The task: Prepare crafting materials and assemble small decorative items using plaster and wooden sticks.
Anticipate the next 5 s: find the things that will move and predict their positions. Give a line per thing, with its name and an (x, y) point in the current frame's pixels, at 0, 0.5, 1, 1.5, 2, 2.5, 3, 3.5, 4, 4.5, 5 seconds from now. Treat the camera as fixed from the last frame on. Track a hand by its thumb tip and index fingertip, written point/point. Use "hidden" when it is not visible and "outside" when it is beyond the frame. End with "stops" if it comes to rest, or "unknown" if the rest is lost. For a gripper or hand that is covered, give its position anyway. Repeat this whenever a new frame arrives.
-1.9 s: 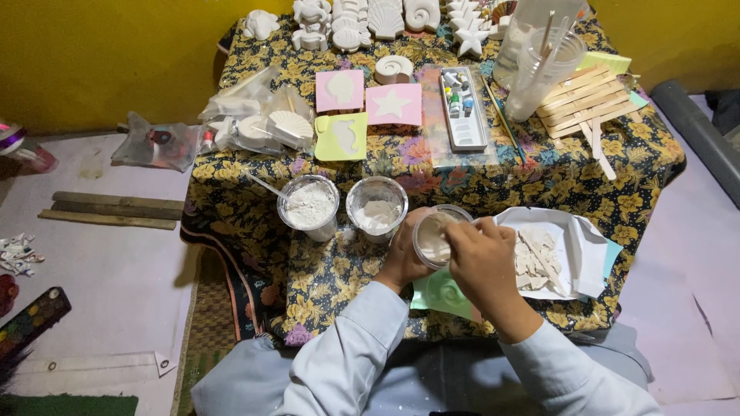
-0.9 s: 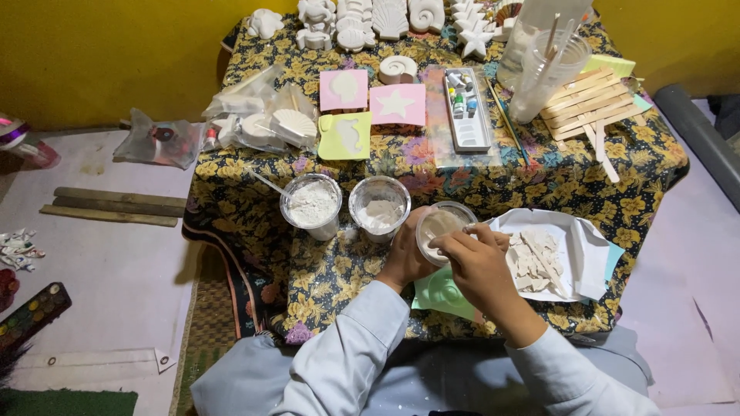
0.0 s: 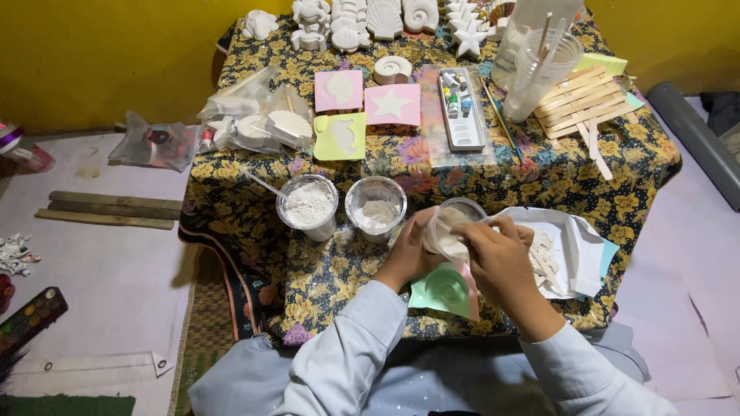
clear plastic spoon coated in wet plaster: (465, 235) (472, 225) (472, 226) (473, 232) (486, 236) (485, 217) (499, 219) (462, 237) (455, 226) (451, 217) (451, 218)
left hand: (454, 255)/(438, 208) (448, 251)/(435, 205) (445, 250)/(439, 202) (445, 250)/(442, 205) (432, 241)/(440, 204) (451, 248)/(430, 204) (453, 254)/(433, 206) (445, 258)/(434, 210) (464, 251)/(441, 199) (452, 245)/(437, 204) (453, 250)/(436, 203)
right hand: (461, 237)/(455, 238) (477, 223)/(463, 221) (480, 223)/(464, 220) (477, 229)/(464, 229) (512, 224)/(492, 222) (545, 216)/(527, 215) (564, 227)/(533, 225) (464, 239)/(458, 243) (454, 223)/(453, 233) (456, 218)/(457, 222) (458, 220)/(455, 225)

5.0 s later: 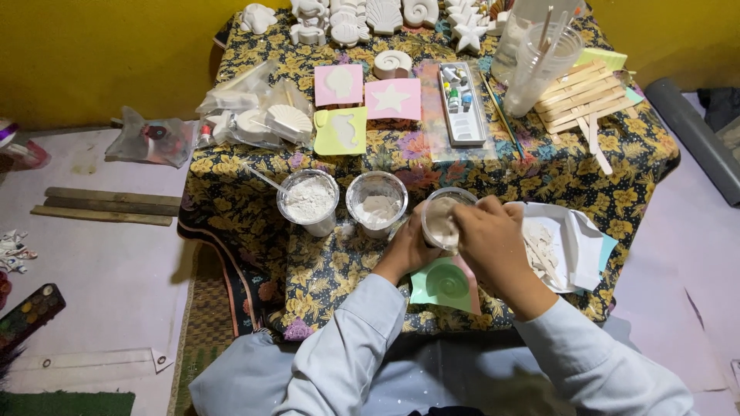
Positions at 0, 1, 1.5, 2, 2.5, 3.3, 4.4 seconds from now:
clear plastic cup of wet plaster: (449, 218) (449, 215) (453, 224) (456, 236) (455, 233) stops
clear plastic spoon coated in wet plaster: (452, 217) (455, 234) (454, 225) (477, 233) (463, 245) (459, 231) hidden
right hand: (459, 219)/(456, 224) (459, 230)/(456, 237) (456, 228)/(458, 233) (499, 221)/(482, 227) (468, 247)/(457, 245) (463, 225)/(461, 232) (456, 230)/(451, 236)

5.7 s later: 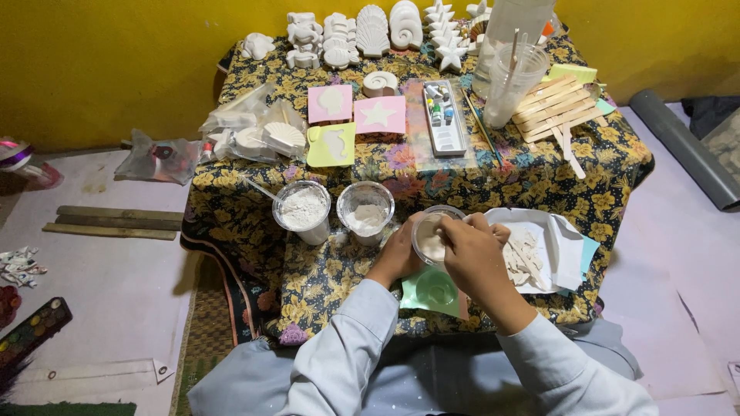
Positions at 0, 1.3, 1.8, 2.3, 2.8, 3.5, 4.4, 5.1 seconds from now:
clear plastic cup of wet plaster: (439, 235) (438, 234) (439, 234) (441, 235) (440, 238) (451, 240) (435, 223) (434, 219)
clear plastic spoon coated in wet plaster: (443, 233) (445, 230) (446, 232) (455, 235) (449, 244) (484, 246) (488, 242) (499, 285)
right hand: (445, 235)/(442, 238) (446, 227)/(441, 229) (448, 229)/(442, 229) (458, 238)/(455, 236) (451, 245)/(444, 241) (508, 239)/(489, 239) (547, 239)/(530, 236) (550, 291)/(531, 290)

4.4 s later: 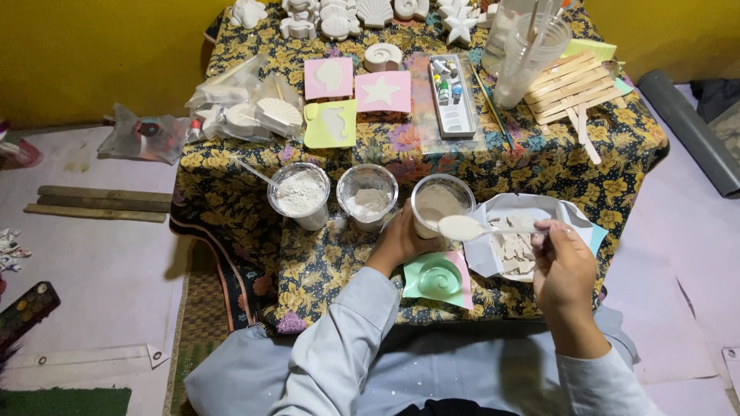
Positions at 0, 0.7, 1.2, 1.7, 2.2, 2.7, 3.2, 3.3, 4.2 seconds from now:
clear plastic cup of wet plaster: (439, 207) (438, 203) (435, 201) (448, 228) (455, 223) (435, 204) (436, 199) (437, 202) (453, 223)
clear plastic spoon coated in wet plaster: (495, 229) (505, 274) (502, 269) (467, 233) (487, 231) (486, 224) (496, 276) (498, 282) (470, 239)
left hand: (450, 239)/(427, 199) (445, 241)/(422, 193) (440, 232)/(410, 186) (436, 235)/(431, 204) (446, 235)/(437, 205) (433, 230)/(415, 188) (434, 228)/(405, 185) (437, 229)/(409, 181) (437, 233)/(435, 200)
right hand: (557, 227)/(540, 223) (560, 281)/(539, 279) (545, 284)/(526, 283) (469, 232)/(461, 227) (526, 234)/(511, 231) (546, 224)/(529, 221) (549, 281)/(530, 281) (547, 296)/(528, 293) (475, 238)/(470, 233)

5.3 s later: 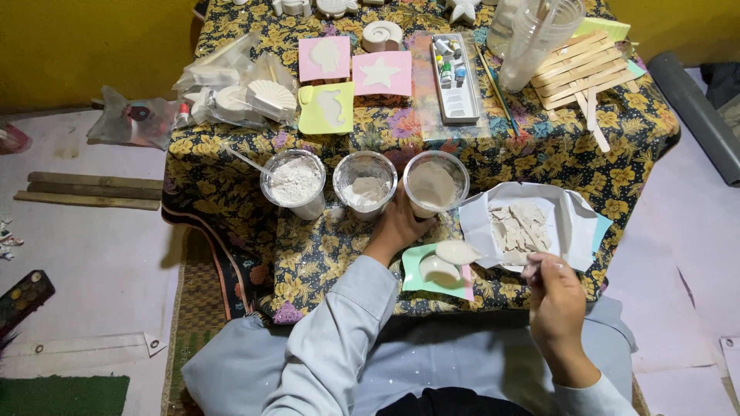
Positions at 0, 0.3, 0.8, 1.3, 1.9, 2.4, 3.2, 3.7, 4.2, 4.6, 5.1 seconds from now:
clear plastic cup of wet plaster: (434, 185) (432, 186) (443, 206) (457, 216) (450, 203) (439, 184) (446, 208) (458, 212) (448, 204) (442, 190) (443, 202)
clear plastic spoon coated in wet plaster: (494, 258) (494, 277) (516, 250) (485, 230) (493, 222) (502, 268) (489, 234) (488, 220) (489, 222) (497, 269) (478, 291)
left hand: (434, 219)/(402, 177) (434, 219)/(402, 176) (428, 200)/(426, 183) (425, 211)/(444, 183) (436, 217)/(428, 181) (436, 220)/(409, 175) (416, 196)/(427, 183) (424, 206)/(440, 183) (433, 222)/(427, 184) (435, 225)/(410, 180) (431, 218)/(427, 184)
right hand: (548, 260)/(532, 259) (541, 300)/(524, 294) (580, 270)/(558, 272) (505, 223)/(489, 222) (556, 229)/(540, 223) (555, 279)/(537, 274) (520, 259)/(513, 247) (509, 224)/(495, 217) (553, 230)/(534, 222) (553, 279)/(535, 274) (513, 319)/(500, 311)

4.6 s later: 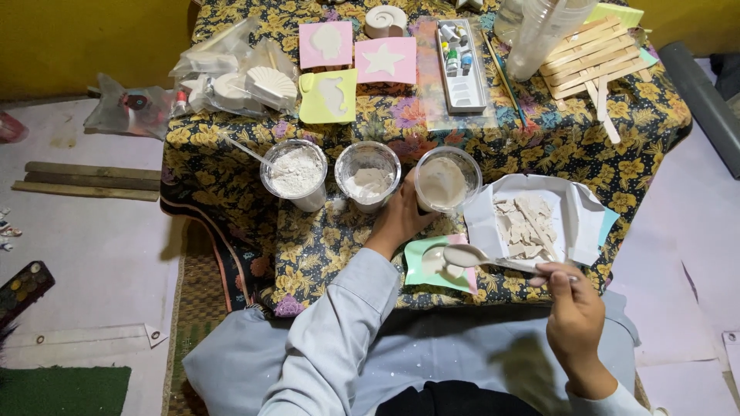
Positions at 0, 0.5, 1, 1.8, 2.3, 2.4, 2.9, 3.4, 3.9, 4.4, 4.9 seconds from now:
clear plastic cup of wet plaster: (445, 181) (447, 194) (455, 204) (446, 183) (447, 186) (447, 187) (454, 206) (456, 195) (447, 182) (443, 187) (450, 208)
clear plastic spoon coated in wet plaster: (502, 262) (482, 285) (482, 217) (506, 230) (496, 280) (481, 288) (480, 214) (491, 205) (514, 245) (487, 288) (481, 222)
left hand: (438, 217)/(413, 171) (434, 211)/(431, 176) (426, 205)/(437, 179) (434, 214)/(418, 168) (433, 212)/(419, 169) (434, 213)/(419, 171) (426, 204)/(439, 178) (429, 203)/(434, 173) (437, 213)/(422, 168) (444, 207)/(421, 169) (422, 205)/(434, 186)
right hand: (559, 273)/(540, 268) (518, 314)/(504, 305) (488, 216)/(479, 212) (574, 230)/(556, 230) (549, 313)/(528, 305) (518, 306)/(502, 300) (488, 217)/(481, 210) (532, 207)/(515, 202) (582, 252)/(562, 247) (526, 313)/(508, 306) (493, 227)/(483, 219)

